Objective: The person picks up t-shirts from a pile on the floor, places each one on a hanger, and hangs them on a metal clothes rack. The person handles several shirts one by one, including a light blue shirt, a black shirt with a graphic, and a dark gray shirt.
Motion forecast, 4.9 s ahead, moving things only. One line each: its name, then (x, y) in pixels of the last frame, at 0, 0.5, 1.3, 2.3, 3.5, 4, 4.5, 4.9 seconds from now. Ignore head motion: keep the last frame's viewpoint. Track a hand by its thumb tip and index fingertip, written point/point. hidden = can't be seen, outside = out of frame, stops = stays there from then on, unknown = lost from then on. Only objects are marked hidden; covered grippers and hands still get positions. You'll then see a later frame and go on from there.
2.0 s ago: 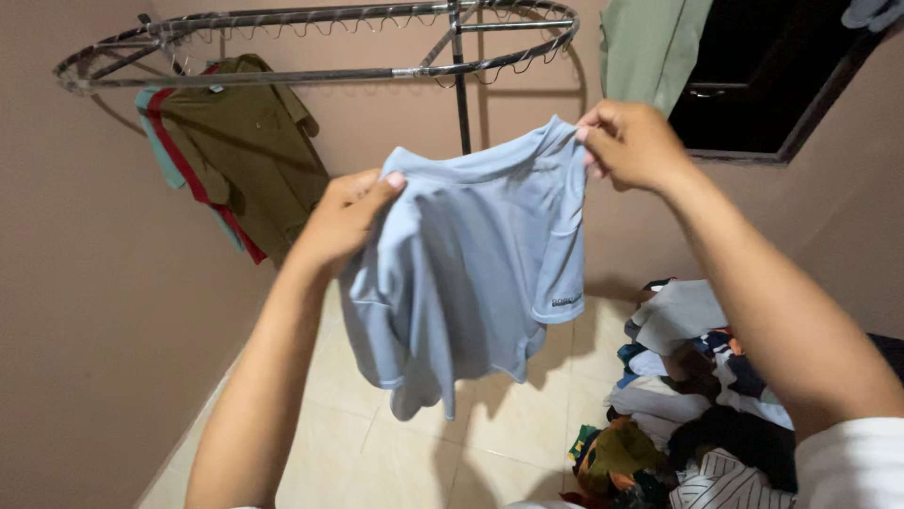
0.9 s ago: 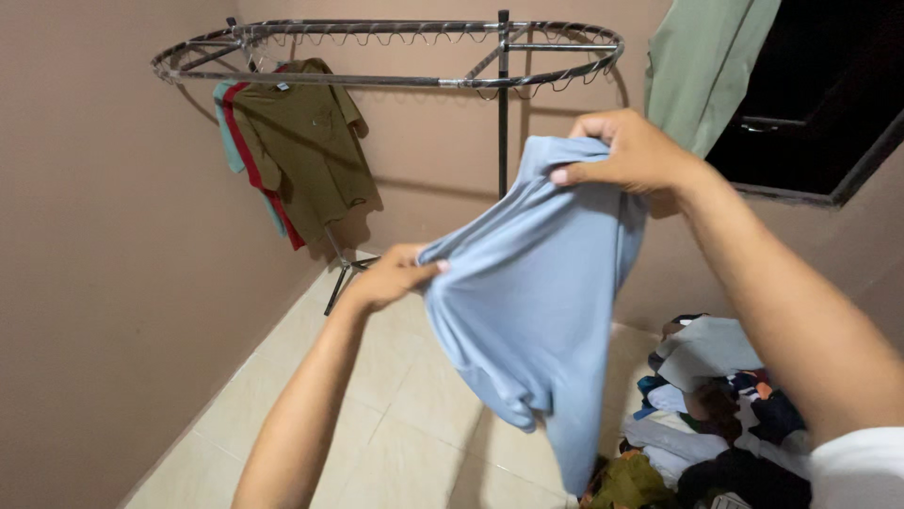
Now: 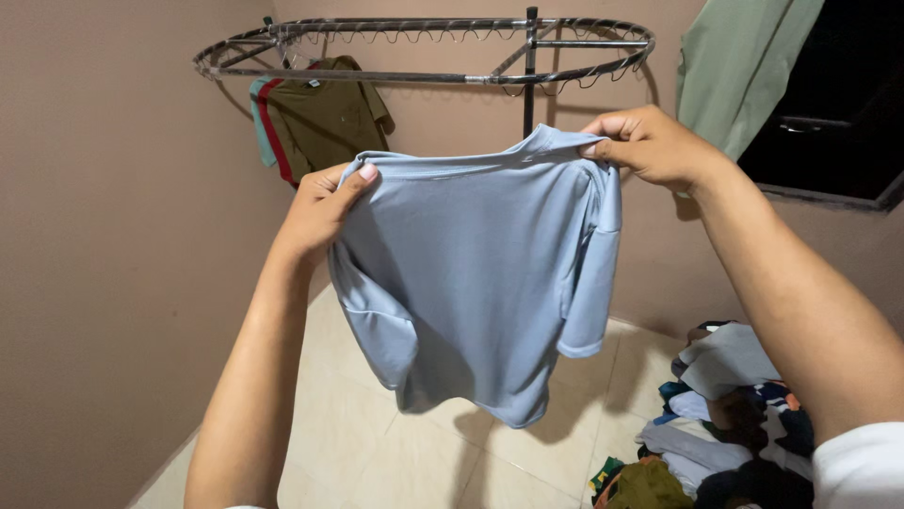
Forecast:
light blue t-shirt: (477, 269) (490, 316) (549, 274) (533, 282) (582, 349) (590, 344) (628, 334) (607, 363)
left hand: (372, 168)/(386, 179) (463, 190)/(478, 205) (486, 262)/(487, 253) (477, 191)/(452, 195) (559, 236)/(559, 239) (548, 259)/(571, 240) (590, 246)/(615, 235) (629, 258)/(657, 249)
right hand: (590, 152)/(575, 148) (506, 202)/(502, 215) (583, 132)/(576, 134) (611, 165)/(615, 174) (678, 225)/(676, 237) (668, 239)/(694, 250) (744, 274)/(743, 268) outside

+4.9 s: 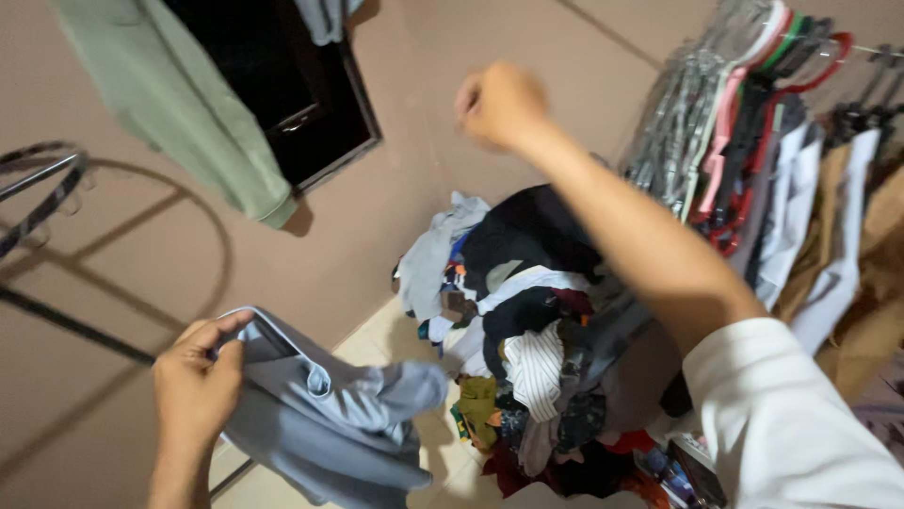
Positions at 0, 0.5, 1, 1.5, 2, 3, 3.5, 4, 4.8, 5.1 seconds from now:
light blue t-shirt: (322, 424) (339, 391) (345, 385) (342, 393) (363, 395) (327, 404) (262, 453) outside outside outside
thin wire hanger: hidden hidden (616, 153) (575, 223) (573, 218) (410, 212) (230, 246) (133, 411) (34, 502) outside
left hand: (234, 344)/(245, 315) (255, 328)/(265, 301) (264, 322)/(273, 296) (262, 328)/(274, 303) (297, 337)/(308, 312) (254, 377)/(254, 357) (162, 436)/(158, 392) outside outside outside
right hand: (474, 114)/(464, 113) (669, 82)/(669, 82) (647, 71)/(657, 60) (644, 87)/(660, 71) (529, 241)/(533, 219) (415, 200)/(414, 207) (238, 239)/(214, 248) (138, 392)/(139, 407) (7, 494)/(39, 488) outside

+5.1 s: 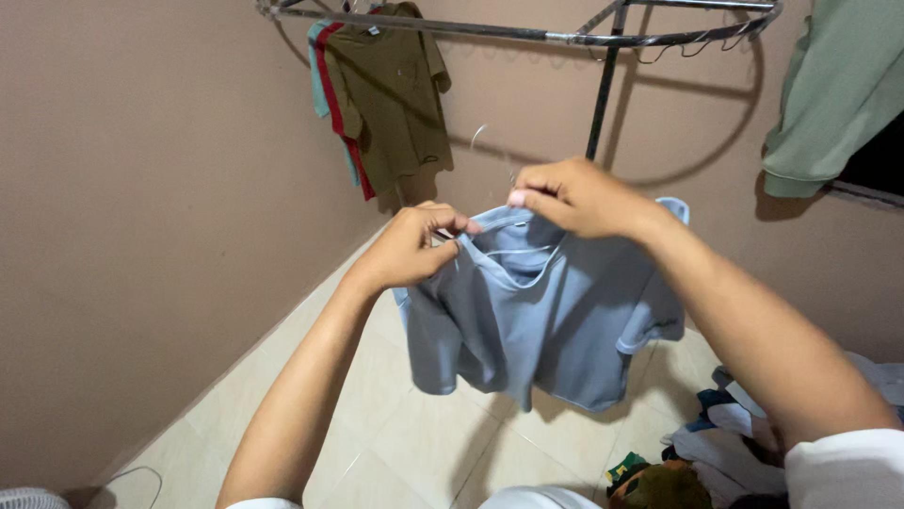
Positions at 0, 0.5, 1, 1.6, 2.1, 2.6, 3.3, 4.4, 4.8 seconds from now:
light blue t-shirt: (537, 311) (521, 312) (512, 309) (469, 300) (459, 290) (459, 293) (427, 282) (411, 197) (392, 152)
thin wire hanger: (517, 226) (571, 197) (530, 182) (452, 153) (446, 155) (445, 149) (430, 156) (406, 119) (397, 86)
left hand: (457, 246)/(480, 226) (366, 250)/(389, 222) (440, 228)/(433, 228) (386, 208)/(381, 203) (367, 218)/(363, 216) (357, 217)/(352, 208) (314, 226)/(318, 217) (325, 158)/(325, 158) (327, 112)/(327, 111)
right hand: (516, 203)/(524, 205) (587, 170)/(580, 180) (532, 162)/(524, 176) (561, 169)/(554, 163) (542, 161)/(539, 155) (539, 156)/(532, 146) (510, 161)/(502, 158) (463, 121)/(456, 120) (443, 92)/(439, 94)

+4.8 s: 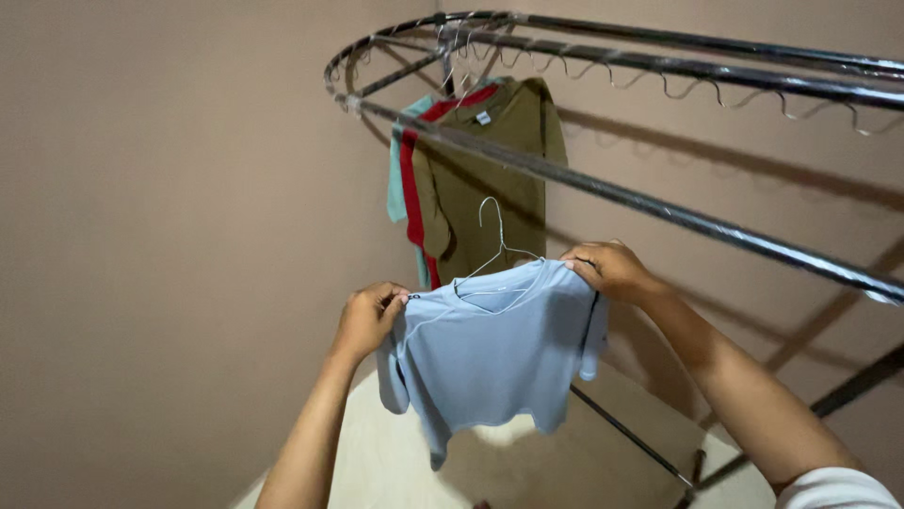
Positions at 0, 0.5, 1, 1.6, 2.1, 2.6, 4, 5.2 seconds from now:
light blue t-shirt: (487, 353) (488, 250) (493, 194) (507, 174) (502, 160) (499, 171) (511, 185) (511, 185)
thin wire hanger: (503, 257) (509, 173) (509, 120) (518, 90) (507, 79) (506, 89) (520, 111) hidden
left hand: (404, 297)/(405, 292) (433, 197)/(432, 195) (440, 149)/(441, 146) (456, 111)/(458, 112) (448, 103)/(448, 102) (448, 127)/(448, 127) (482, 315)/(476, 302) outside
right hand: (570, 265)/(562, 262) (564, 175)/(556, 186) (554, 128)/(551, 127) (564, 108)/(564, 106) (560, 95)/(561, 85) (551, 105)/(554, 93) (582, 284)/(594, 265) outside

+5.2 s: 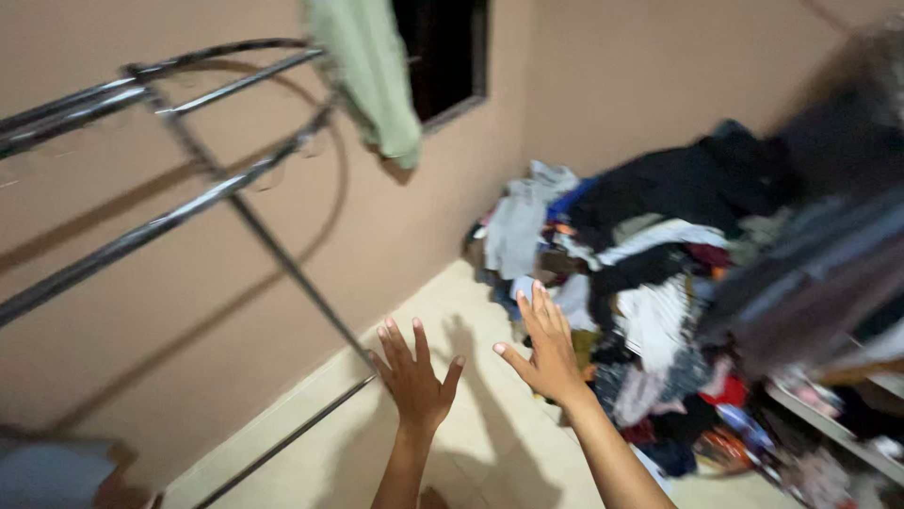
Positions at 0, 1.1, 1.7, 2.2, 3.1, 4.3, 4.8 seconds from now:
black graphic t-shirt: (664, 191) (664, 191) (673, 187) (668, 187) (657, 193) (410, 414) (428, 427)
left hand: (462, 359)/(414, 322) (646, 250)/(629, 211) (663, 234)/(639, 203) (648, 219)/(635, 220) (612, 191)/(619, 170) outside (380, 463)/(361, 496)
right hand: (497, 347)/(522, 291) (680, 248)/(707, 226) (725, 213)/(727, 206) (666, 232)/(662, 229) (680, 211)/(656, 198) (416, 214)/(403, 223) (417, 258)/(416, 270)

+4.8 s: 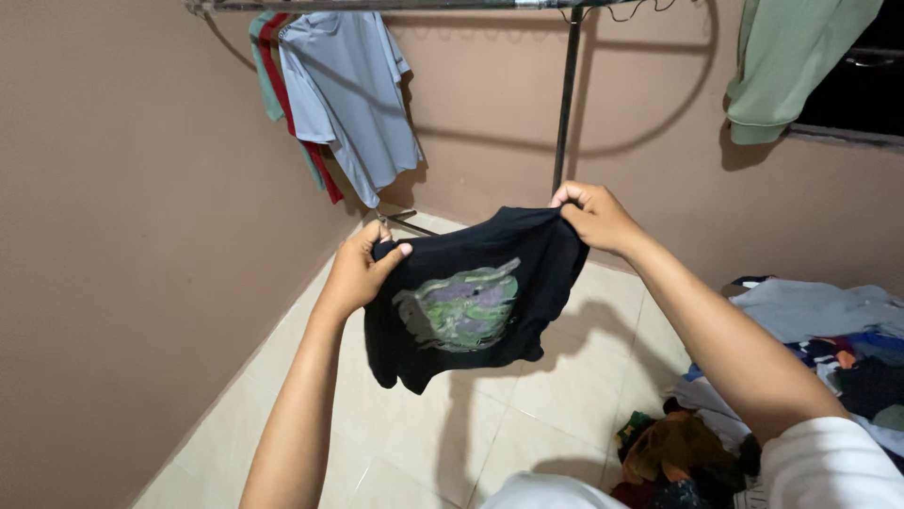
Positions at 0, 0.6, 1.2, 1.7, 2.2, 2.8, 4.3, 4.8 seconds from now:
black graphic t-shirt: (466, 300) (503, 330) (502, 315) (506, 320) (515, 332) (525, 335) (508, 325) (535, 318)
left hand: (406, 249)/(389, 249) (437, 303)/(447, 289) (445, 278)/(438, 262) (418, 272)/(441, 256) (496, 292)/(505, 244) (530, 267)/(531, 263) (492, 247)/(489, 230) (480, 299)/(481, 283)
right hand: (564, 209)/(554, 215) (587, 239)/(567, 241) (591, 230)/(585, 239) (596, 238)/(590, 249) (549, 245)/(545, 257) (531, 227)/(535, 212) (530, 237)/(519, 232) (586, 231)/(577, 225)

